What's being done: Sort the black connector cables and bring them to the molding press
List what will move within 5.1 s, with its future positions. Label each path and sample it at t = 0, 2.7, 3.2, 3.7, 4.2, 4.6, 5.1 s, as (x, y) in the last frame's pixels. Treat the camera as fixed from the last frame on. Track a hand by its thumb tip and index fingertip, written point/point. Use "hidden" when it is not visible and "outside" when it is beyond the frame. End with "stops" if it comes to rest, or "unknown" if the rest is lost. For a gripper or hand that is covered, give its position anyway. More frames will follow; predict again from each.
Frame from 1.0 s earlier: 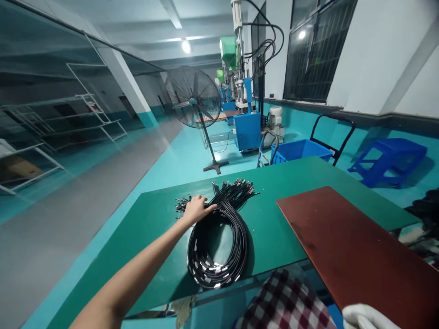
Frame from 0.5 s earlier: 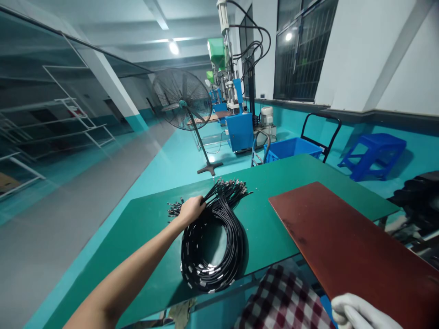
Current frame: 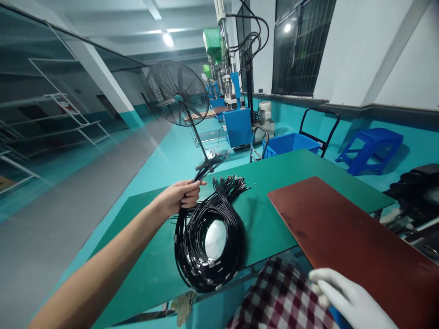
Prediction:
looped bundle of black cables: hidden (328, 309) (361, 327) stops
thin bunch of black cables: hidden hidden hidden (247, 221) (258, 283) (235, 290) (231, 291)
left hand: (202, 184)/(205, 185) (215, 194)/(218, 194) (209, 214)/(211, 210) (226, 201)/(224, 203) (235, 190)/(233, 193) (206, 199)/(210, 207) (203, 213)/(205, 214)
right hand: (310, 280)/(303, 273) (316, 282)/(310, 257) (246, 245)/(249, 237) (255, 227)/(251, 220) (297, 229)/(284, 239) (272, 234)/(266, 242) (268, 242)/(267, 242)

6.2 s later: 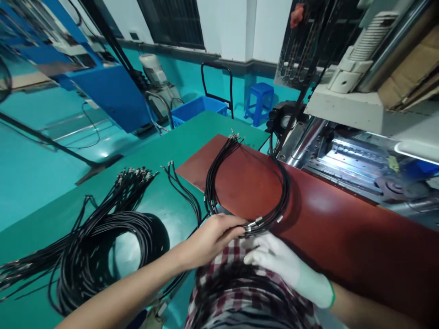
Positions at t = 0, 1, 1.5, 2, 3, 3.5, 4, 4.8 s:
bunch of black connector cables: hidden hidden hidden (242, 169) (232, 254) (255, 260) (265, 243) (243, 214)
left hand: (245, 231)/(252, 231) (248, 228)/(246, 228) (245, 226)/(243, 228) (232, 177)/(233, 179) (209, 274)/(220, 263) unknown
right hand: (251, 253)/(245, 237) (253, 228)/(250, 214) (252, 230)/(248, 218) (255, 222)/(252, 224) (279, 208)/(267, 233) (263, 163)/(252, 168) (248, 173)/(241, 174) (263, 136)/(251, 139)

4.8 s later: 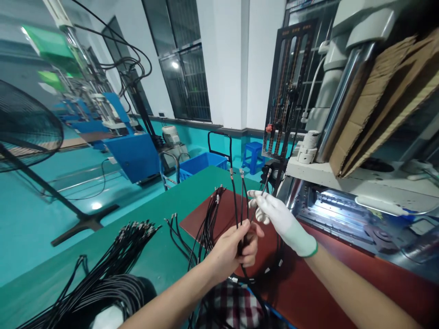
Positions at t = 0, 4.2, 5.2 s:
bunch of black connector cables: (244, 265) hidden outside
left hand: (250, 221)/(259, 235) outside (45, 275)/(40, 286)
right hand: (255, 197)/(247, 197) (235, 175)/(226, 178) (184, 198)/(176, 206)

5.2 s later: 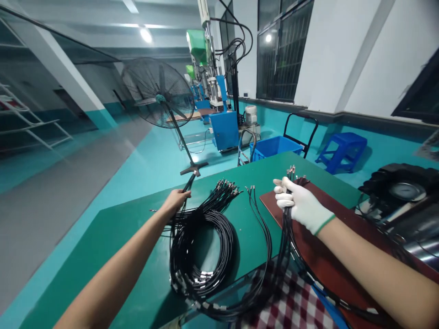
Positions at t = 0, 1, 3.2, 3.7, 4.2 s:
bunch of black connector cables: (230, 311) outside outside outside (223, 312)
left hand: (192, 193)/(190, 198) (164, 190)/(162, 199) (167, 206)/(167, 217) (180, 214)/(186, 212) (232, 231)/(236, 243)
right hand: (283, 179)/(277, 184) (258, 275)/(257, 277) unknown

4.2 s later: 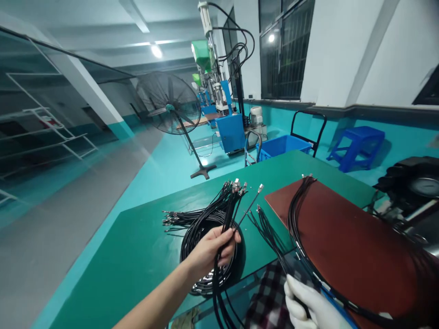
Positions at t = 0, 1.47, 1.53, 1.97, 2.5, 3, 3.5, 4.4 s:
large coil of black cables: (208, 236) (208, 236) (208, 236) (208, 236) (208, 236) (208, 236) (208, 236) (214, 245)
bunch of black connector cables: (225, 306) (275, 325) (275, 324) (274, 319) (258, 266) (222, 283) (205, 256) hidden
left hand: (233, 229)/(238, 241) (261, 283)/(275, 295) (261, 282)/(274, 294) (260, 286)/(267, 298) (283, 246)/(280, 259) (225, 198)/(213, 215) (228, 195)/(223, 195) (212, 219)/(207, 202)
right hand: (286, 276)/(294, 302) (279, 251)/(292, 272) (279, 251)/(292, 272) (275, 253)/(284, 269) (274, 290)/(270, 306) (256, 299)/(255, 308) (236, 262)/(244, 238) (235, 305)/(230, 263)

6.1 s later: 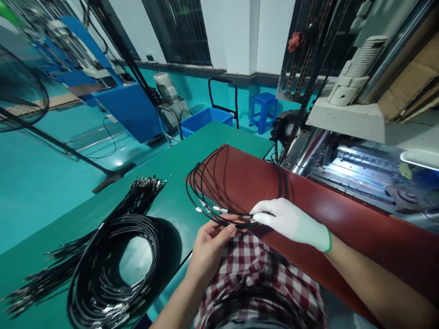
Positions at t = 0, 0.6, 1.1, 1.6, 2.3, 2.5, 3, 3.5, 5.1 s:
looped bundle of black cables: (237, 220) (237, 221) (239, 223) (246, 257) (248, 277) (253, 287) (162, 288) outside outside
left hand: (237, 224)/(238, 218) (238, 225)/(238, 218) (230, 219)/(233, 210) (199, 200)/(210, 198) (204, 197)/(207, 207) (218, 202)/(223, 201) (110, 237)/(112, 241) outside (54, 268)/(38, 265)
right hand: (255, 215)/(253, 224) (254, 226)/(250, 221) (253, 229)/(251, 228) (271, 195)/(273, 187) (272, 180)/(266, 174) (254, 203)/(249, 202) (234, 207)/(229, 196) (234, 212)/(232, 210) (252, 215)/(250, 215)

